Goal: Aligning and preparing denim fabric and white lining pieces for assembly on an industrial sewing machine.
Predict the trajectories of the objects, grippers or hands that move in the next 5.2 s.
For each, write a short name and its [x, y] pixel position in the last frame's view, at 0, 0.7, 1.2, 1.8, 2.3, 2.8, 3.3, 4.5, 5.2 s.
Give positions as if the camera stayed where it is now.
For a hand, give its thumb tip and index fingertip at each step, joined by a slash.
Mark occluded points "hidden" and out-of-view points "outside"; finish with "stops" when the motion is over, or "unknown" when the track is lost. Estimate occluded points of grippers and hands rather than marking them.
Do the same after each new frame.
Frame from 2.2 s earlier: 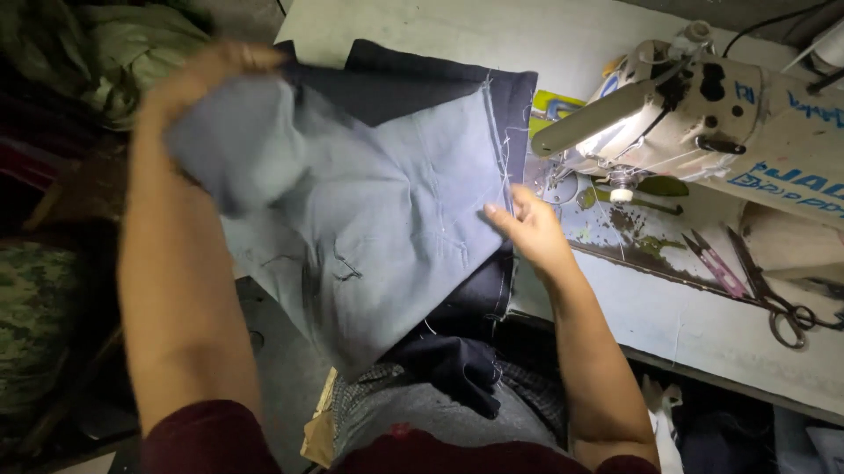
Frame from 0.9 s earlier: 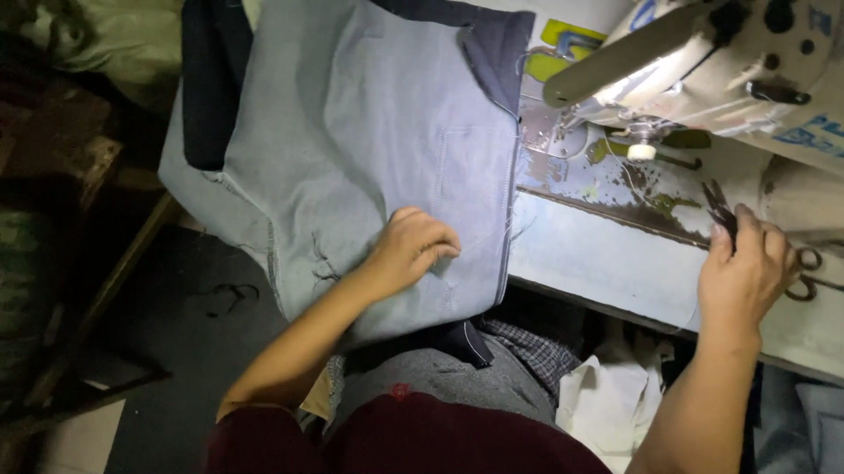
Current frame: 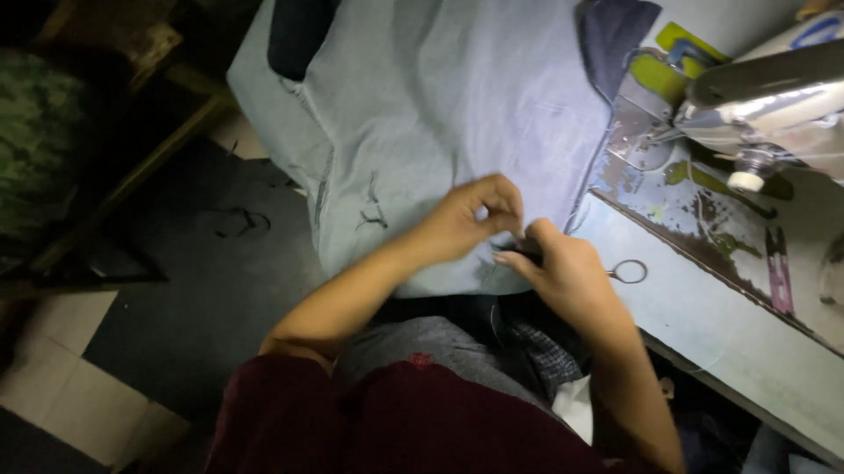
blue-grey denim shorts: [442, 132] [458, 132] [454, 121] [449, 111] [433, 109] [446, 124] [447, 123] [446, 121] [460, 97]
large metal scissors: [567, 259] [583, 187] [576, 185] [427, 188] [481, 173] [545, 176] [614, 246] [612, 256] [701, 274]
left hand: [525, 230]/[525, 214] [429, 108]/[437, 96] [366, 165]/[372, 163] [358, 174]/[349, 152] [331, 251]/[355, 245] [333, 133]/[341, 139] [518, 198]/[510, 198] [502, 147]/[501, 180] outside
right hand: [503, 258]/[535, 253] [558, 130]/[573, 146] [557, 125]/[570, 150] [376, 196]/[398, 185] [449, 140]/[449, 142] [534, 131]/[521, 134] [563, 220]/[570, 232] [550, 244]/[564, 247] [608, 162]/[602, 144]

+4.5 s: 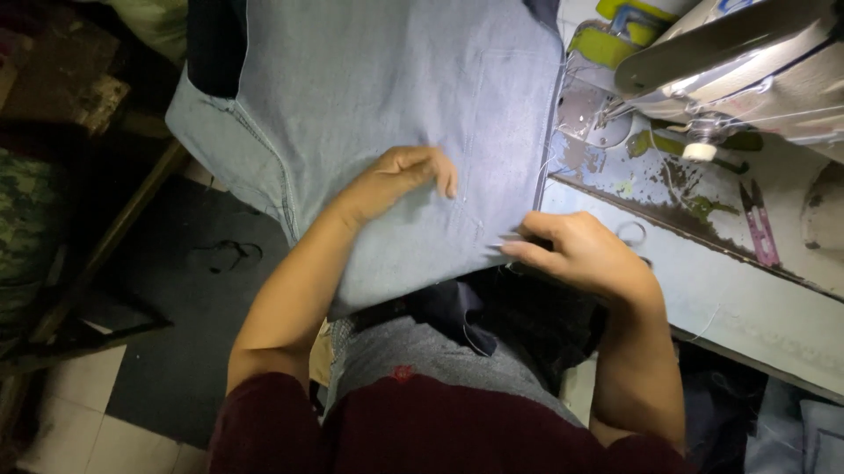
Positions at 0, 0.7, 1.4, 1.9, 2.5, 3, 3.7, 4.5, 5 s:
blue-grey denim shorts: [382, 145] [402, 111] [373, 107] [390, 145] [395, 128] [393, 138] [405, 163] [410, 145] [422, 171]
large metal scissors: [580, 244] [761, 238] stops
left hand: [439, 164]/[447, 195] outside outside [579, 80]/[575, 76] [605, 67]/[603, 24] [586, 81]/[601, 60] [592, 181]/[615, 141] [600, 156]/[598, 136] [498, 124]/[516, 107]
right hand: [511, 247]/[527, 246] [554, 156]/[545, 137] [496, 142]/[506, 105] [506, 237]/[515, 195] [542, 196]/[552, 162] [563, 197]/[568, 181] [667, 149]/[654, 159] outside [568, 324]/[542, 309]

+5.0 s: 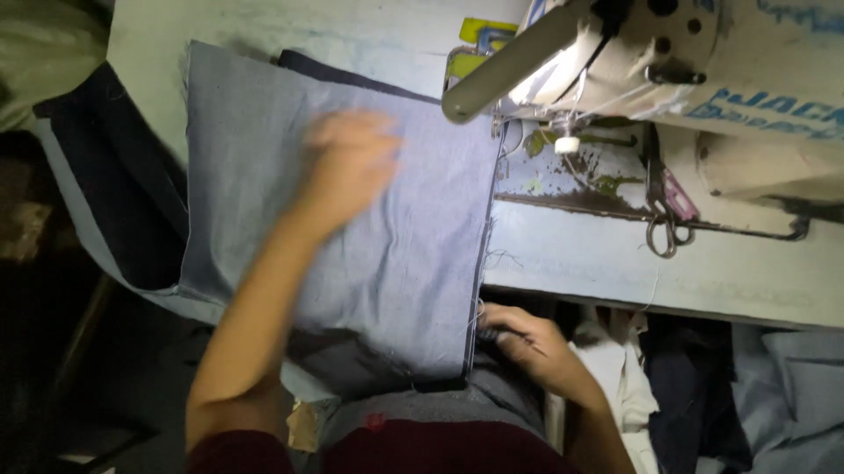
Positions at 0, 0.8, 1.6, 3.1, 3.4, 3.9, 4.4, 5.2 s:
blue-grey denim shorts: [330, 224] [333, 228] [332, 211] [347, 173] [346, 180] [347, 171] [346, 154] [327, 180]
left hand: [387, 164]/[400, 144] [176, 157]/[174, 138] [461, 260]/[475, 235] [469, 195]/[487, 201] [481, 251]/[489, 223] [475, 223]/[499, 191] [481, 175]/[501, 152] [244, 90]/[251, 64]
right hand: [504, 333]/[484, 323] [437, 351]/[452, 363] [454, 353]/[474, 368] [471, 329]/[460, 346] [469, 332]/[485, 358] [469, 313]/[472, 344] [491, 311]/[472, 304] [432, 340]/[423, 337]

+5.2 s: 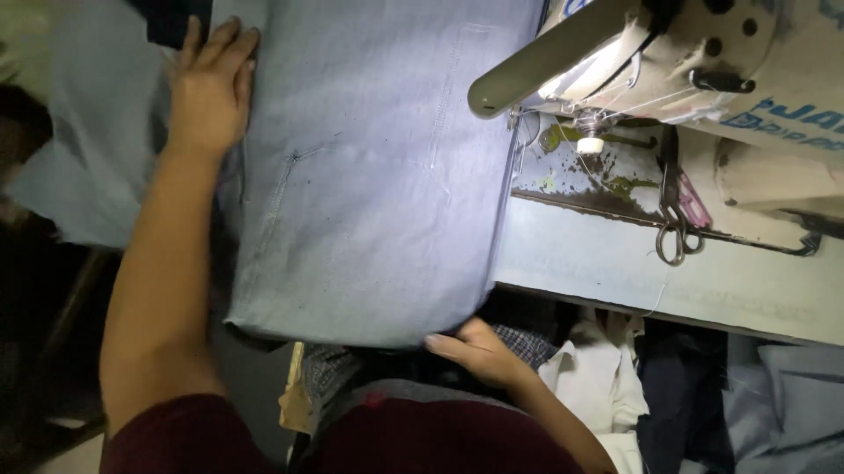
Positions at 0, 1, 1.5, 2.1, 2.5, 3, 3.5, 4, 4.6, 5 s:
blue-grey denim shorts: [330, 165] [311, 161] [309, 156] [317, 154] [317, 146] [318, 135] [307, 154] [320, 148] stops
left hand: [245, 61]/[254, 33] [167, 146]/[165, 130] [457, 204]/[475, 196] [475, 220]/[495, 201] [477, 209]/[501, 191] [484, 165]/[510, 149] [364, 215]/[380, 224] [321, 112]/[339, 104] [468, 290]/[476, 229] [434, 195]/[437, 180]
right hand: [429, 336]/[419, 331] [449, 298]/[461, 328] [458, 305]/[479, 335] [449, 312]/[467, 330] [469, 331]/[477, 337] [486, 301]/[472, 306] [490, 310]/[485, 316] [497, 240]/[487, 244] [508, 261]/[487, 256] [508, 258]/[488, 256]

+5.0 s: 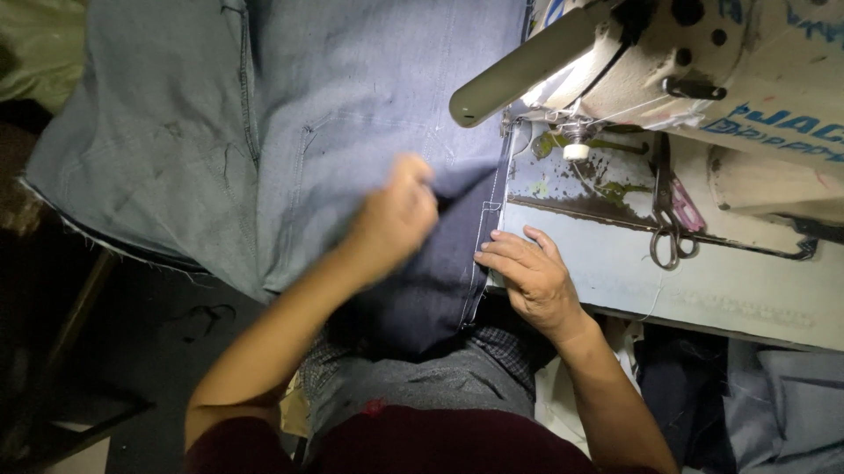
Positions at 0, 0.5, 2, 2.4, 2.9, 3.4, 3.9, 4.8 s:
blue-grey denim shorts: [310, 158] [311, 149] [300, 165] [296, 204] [301, 219] [297, 244] [285, 273] [221, 314]
left hand: [424, 201]/[427, 186] [474, 239]/[473, 231] [310, 178]/[326, 140] [280, 223]/[292, 220] [341, 299]/[312, 254] [414, 380]/[424, 372] [383, 375]/[382, 363] [335, 402]/[345, 388]
right hand: [498, 262]/[478, 260] [497, 257]/[479, 254] [440, 351]/[417, 311] [428, 326]/[415, 310] [479, 337]/[460, 309] [434, 388]/[440, 378] [409, 410]/[407, 389] [345, 392]/[353, 375]

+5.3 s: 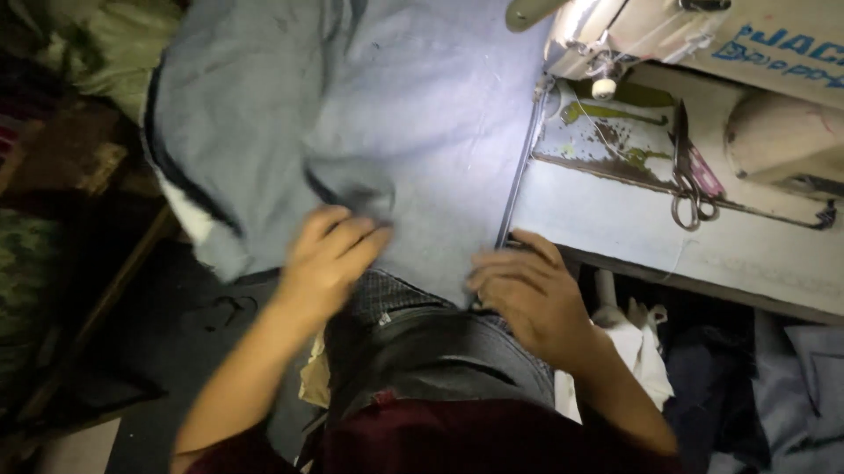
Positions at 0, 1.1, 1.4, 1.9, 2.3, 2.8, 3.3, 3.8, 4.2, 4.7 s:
blue-grey denim shorts: [363, 138] [369, 114] [366, 110] [366, 109] [370, 107] [368, 101] [368, 99] [374, 77] stops
left hand: [371, 252]/[386, 238] [516, 161]/[530, 163] [515, 165]/[524, 168] [510, 160]/[524, 167] [515, 150]/[512, 158] [513, 143]/[534, 123] [513, 143]/[536, 125] [515, 109]/[539, 99] [511, 148]/[532, 133] [508, 131]/[528, 123]
right hand: [478, 291]/[478, 296] [469, 281]/[468, 287] [465, 283]/[468, 282] [465, 277]/[468, 279] [465, 276]/[468, 279] [470, 276]/[476, 283] [487, 269]/[491, 273] [485, 230]/[492, 229] [490, 230]/[496, 228] [488, 206]/[492, 209]

